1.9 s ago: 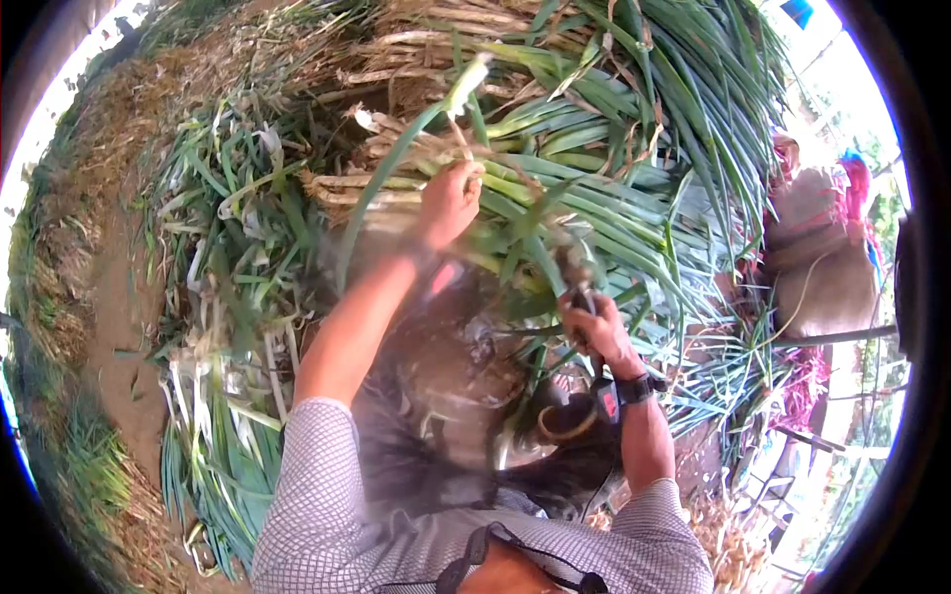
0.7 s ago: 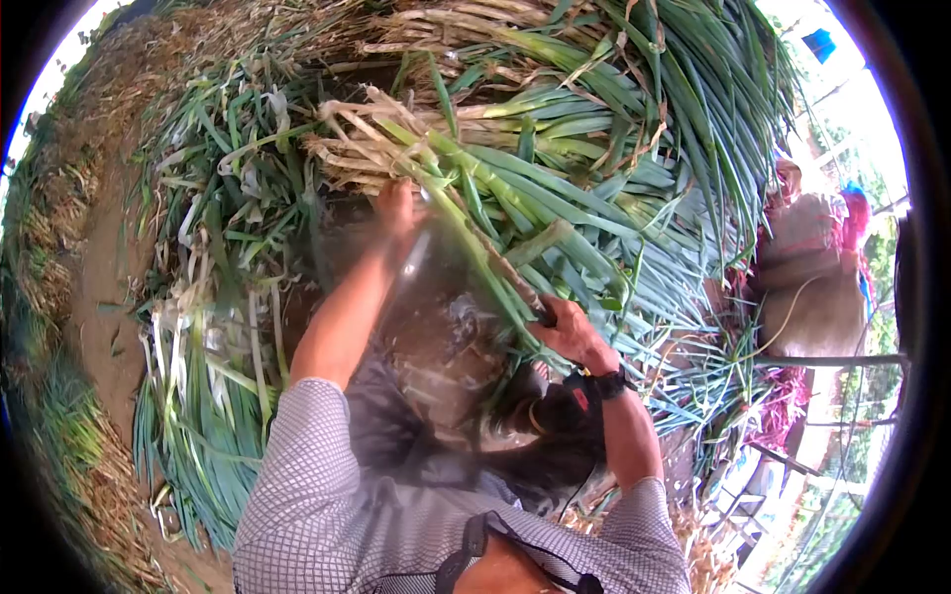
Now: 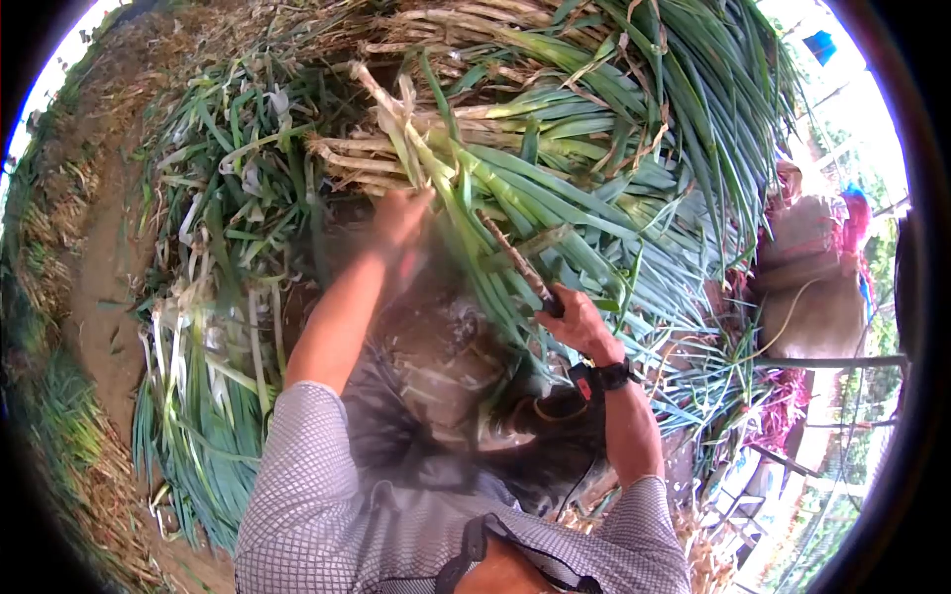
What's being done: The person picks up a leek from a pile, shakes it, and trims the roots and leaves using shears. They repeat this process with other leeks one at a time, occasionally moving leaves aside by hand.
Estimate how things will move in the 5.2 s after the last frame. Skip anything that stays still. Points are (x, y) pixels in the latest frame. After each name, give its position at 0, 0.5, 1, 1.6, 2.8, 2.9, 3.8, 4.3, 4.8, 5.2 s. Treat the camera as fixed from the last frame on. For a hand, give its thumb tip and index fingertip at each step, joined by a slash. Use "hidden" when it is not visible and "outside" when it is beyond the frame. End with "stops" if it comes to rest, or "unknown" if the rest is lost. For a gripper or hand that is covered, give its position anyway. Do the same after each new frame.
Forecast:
long metal hand tool with black grip: (523, 267) (519, 247) (518, 251) (522, 257) (500, 247) (492, 249) (493, 270) (488, 266) (460, 276) (463, 259)
slender leek with curved stalk: (453, 223) (453, 213) (461, 214) (466, 235) (465, 256) (467, 255) (400, 236) (419, 227) (417, 250) (391, 258)
left hand: (433, 191)/(423, 210) (432, 169)/(428, 175) (449, 178)/(448, 173) (449, 185)/(449, 185) (476, 245)/(482, 242) (469, 258)/(479, 253) (373, 178)/(378, 183) (397, 186)/(420, 193) (413, 237)/(435, 235) (372, 227)/(391, 225)
right hand: (539, 314)/(552, 303) (528, 294)/(536, 274) (533, 299)/(542, 282) (533, 303)/(544, 282) (508, 272)/(514, 265) (504, 277)/(508, 254) (515, 301)/(516, 281) (497, 299)/(506, 277) (477, 302)/(474, 271) (479, 295)/(484, 279)

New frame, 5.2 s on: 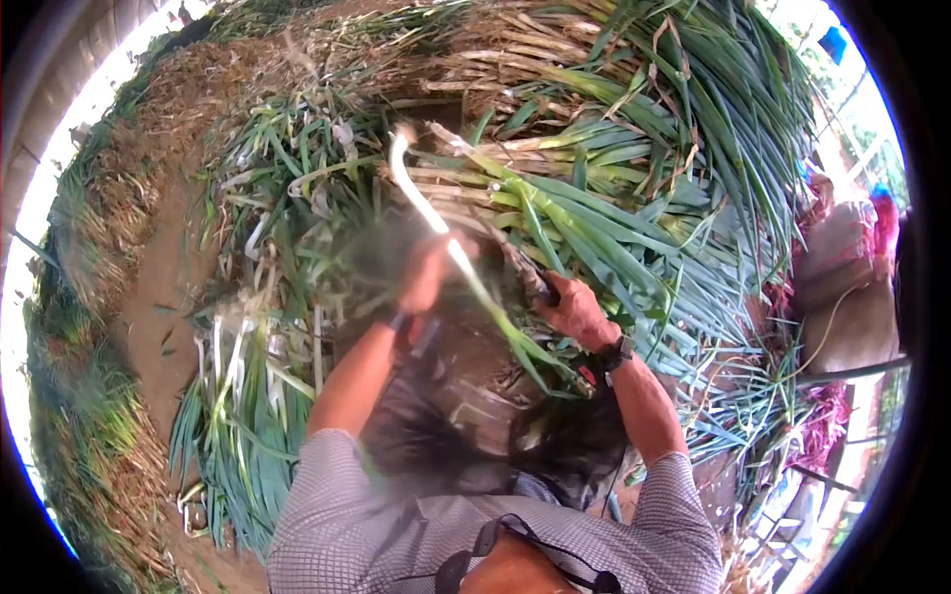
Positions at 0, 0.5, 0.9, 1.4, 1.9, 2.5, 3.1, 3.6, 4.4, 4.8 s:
long metal hand tool with black grip: (525, 269) (570, 249) (626, 203) (587, 203) (571, 193) (607, 255) (589, 258) (609, 291) (601, 294) (596, 300)
slender leek with curved stalk: (464, 264) (145, 237) (161, 342) hidden hidden hidden hidden hidden hidden hidden
thick leek with broad green leaves: (556, 212) (556, 212) (556, 212) (556, 212) (522, 192) (547, 249) (542, 255) (554, 267) (538, 261) (533, 266)
left hand: (448, 236)/(463, 237) (93, 147)/(93, 132) (177, 300)/(166, 283) (475, 182)/(480, 185) (488, 159)/(489, 167) (505, 203)/(523, 211) (500, 218)/(498, 223) (523, 219)/(522, 225) (469, 209)/(505, 209) (496, 223)/(498, 224)
right hand: (539, 300)/(543, 287) (571, 275)/(579, 257) (646, 219)/(637, 199) (596, 224)/(601, 206) (596, 213)/(598, 199) (632, 288)/(629, 270) (609, 282)/(608, 265) (633, 329)/(637, 317) (625, 333)/(625, 310) (622, 329)/(622, 312)

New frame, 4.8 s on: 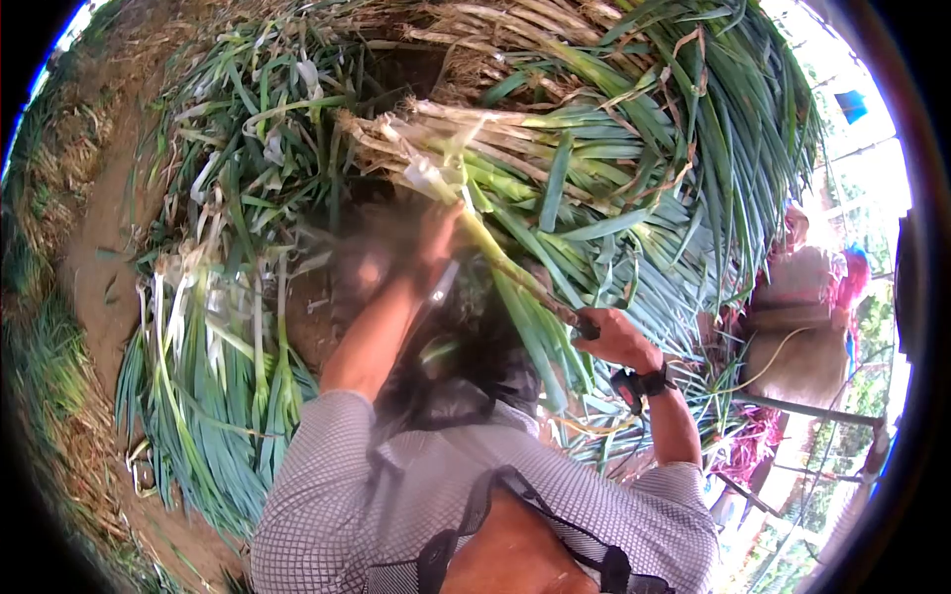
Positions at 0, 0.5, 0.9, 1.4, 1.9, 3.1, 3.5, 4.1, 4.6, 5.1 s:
long metal hand tool with black grip: (554, 304) (568, 321) (543, 279) (509, 197) (532, 235) (531, 324) (561, 308) (555, 267) (553, 258) (567, 226)
thick leek with broad green leaves: (493, 255) (501, 270) (495, 259) (489, 244) (469, 252) (471, 290) (485, 281) (519, 263) (528, 270) (527, 262)
left hand: (460, 202)/(462, 201) (470, 200)/(483, 205) (468, 209)/(475, 212) (464, 213)/(468, 213) (455, 205)/(445, 207) (432, 227)/(439, 225) (431, 210)/(441, 212) (480, 197)/(496, 202) (491, 205)/(500, 210) (496, 204)/(494, 216)
right hand: (577, 341)/(579, 321) (587, 363)/(590, 347) (561, 311)/(570, 305) (518, 223)/(525, 210) (544, 262)/(545, 241) (547, 352)/(539, 329) (576, 354)/(577, 336) (564, 295)/(569, 280) (557, 286)/(561, 269) (565, 277)/(573, 268)

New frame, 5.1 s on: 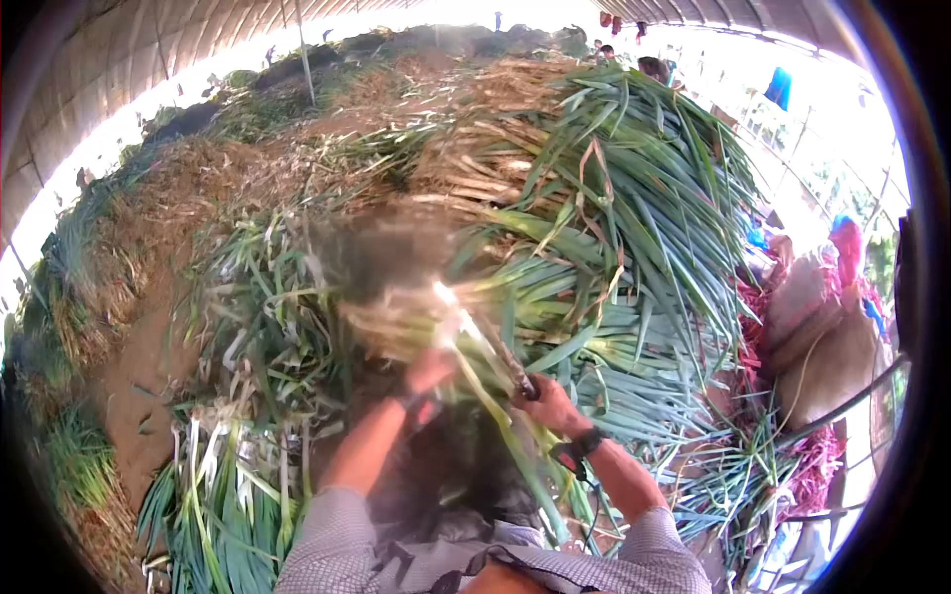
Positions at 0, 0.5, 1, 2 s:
long metal hand tool with black grip: (508, 361) (488, 383) (502, 392) (497, 368)
thick leek with broad green leaves: (487, 398) (486, 405) (485, 400) (467, 372)
left hand: (455, 358)/(457, 368) (429, 324)/(447, 324) (418, 329)/(440, 325) (420, 317)/(434, 307)
right hand: (514, 401)/(523, 394) (495, 413)/(505, 402) (513, 407)/(518, 391) (510, 384)/(514, 368)

